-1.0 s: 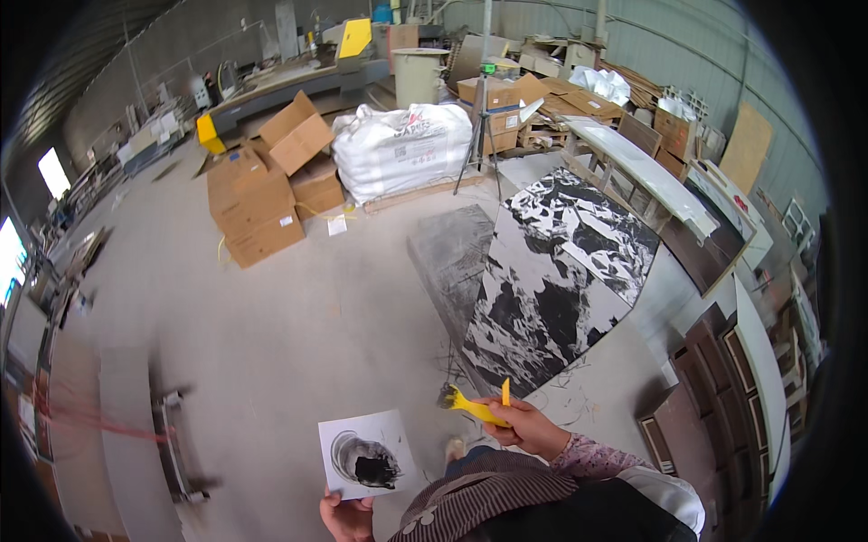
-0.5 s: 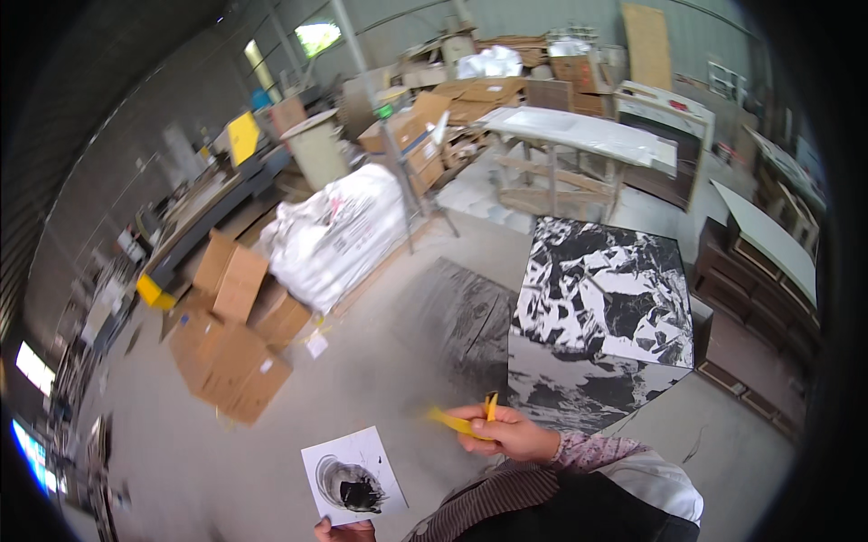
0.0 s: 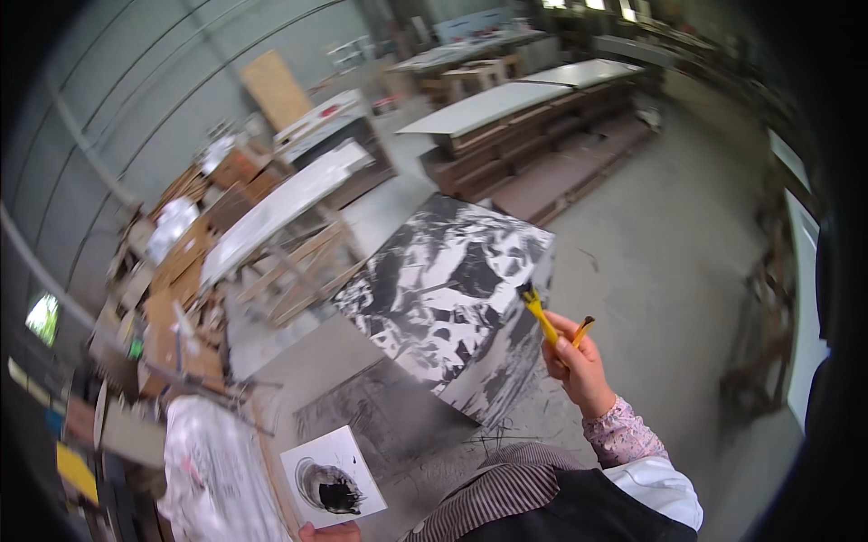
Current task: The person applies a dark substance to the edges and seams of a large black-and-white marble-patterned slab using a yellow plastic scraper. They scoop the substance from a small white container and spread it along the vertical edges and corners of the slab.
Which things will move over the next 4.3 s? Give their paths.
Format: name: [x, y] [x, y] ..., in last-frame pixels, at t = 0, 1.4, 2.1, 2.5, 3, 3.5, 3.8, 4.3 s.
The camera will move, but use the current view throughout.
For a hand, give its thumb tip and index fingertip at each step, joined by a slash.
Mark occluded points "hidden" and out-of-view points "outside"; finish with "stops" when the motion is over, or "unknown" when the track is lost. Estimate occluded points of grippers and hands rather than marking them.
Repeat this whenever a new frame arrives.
white square palette with black paste: [332, 478] [317, 366] [321, 362] [333, 366] [378, 371] [350, 372] [339, 369] [340, 366]
large yellow plastic scraper: [540, 314] [534, 308] [492, 366] [469, 431] [361, 414] [355, 414] [346, 410] [346, 407]
small orange-yellow scraper: [582, 332] [551, 335] [500, 405] [478, 468] [386, 461] [573, 278] [568, 249] [563, 244]
left hand: [305, 522]/[312, 505] [268, 391]/[289, 372] [270, 380]/[297, 356] [276, 379]/[308, 355] [314, 391]/[344, 369] [292, 390]/[320, 366] [284, 394]/[310, 375] [285, 393]/[311, 370]
right hand: [556, 343]/[541, 317] [530, 333]/[536, 312] [482, 397]/[496, 372] [464, 459]/[472, 435] [366, 472]/[377, 427] [572, 297]/[576, 283] [570, 265]/[573, 252] [564, 255]/[564, 254]

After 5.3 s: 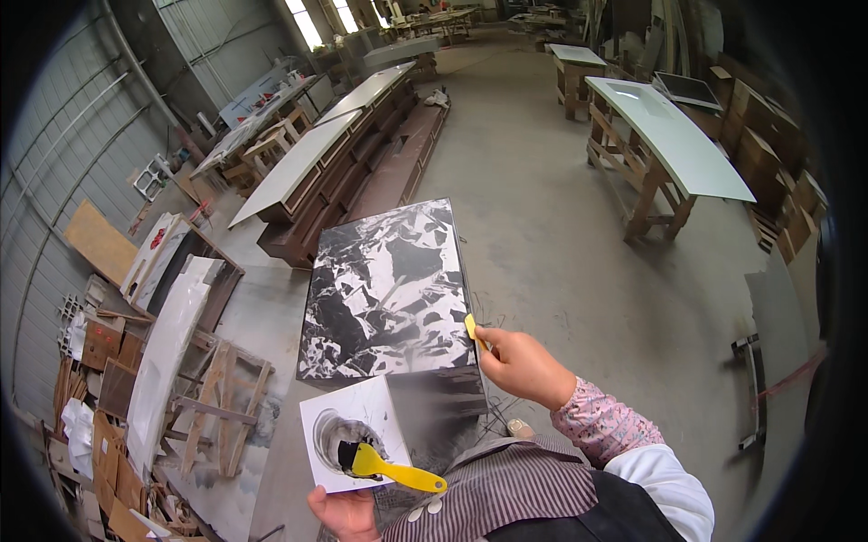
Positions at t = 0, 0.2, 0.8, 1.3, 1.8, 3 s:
white square palette with black paste: [354, 435] [359, 438] [356, 459] [359, 476] [368, 483] [377, 487]
large yellow plastic scraper: [387, 469] [389, 473] [402, 477] [387, 486] [354, 389] [452, 369]
small orange-yellow scraper: [473, 331] [480, 360] [453, 467] [431, 469] [387, 389] [483, 367]
left hand: [314, 487]/[323, 451] [317, 488]/[329, 452] [344, 515]/[337, 482] [365, 529]/[343, 499] [371, 529]/[353, 500] [370, 534]/[360, 503]
right hand: [486, 354]/[479, 340] [493, 389]/[484, 361] [444, 494]/[451, 475] [416, 487]/[410, 486] [389, 399]/[375, 385] [482, 377]/[482, 372]

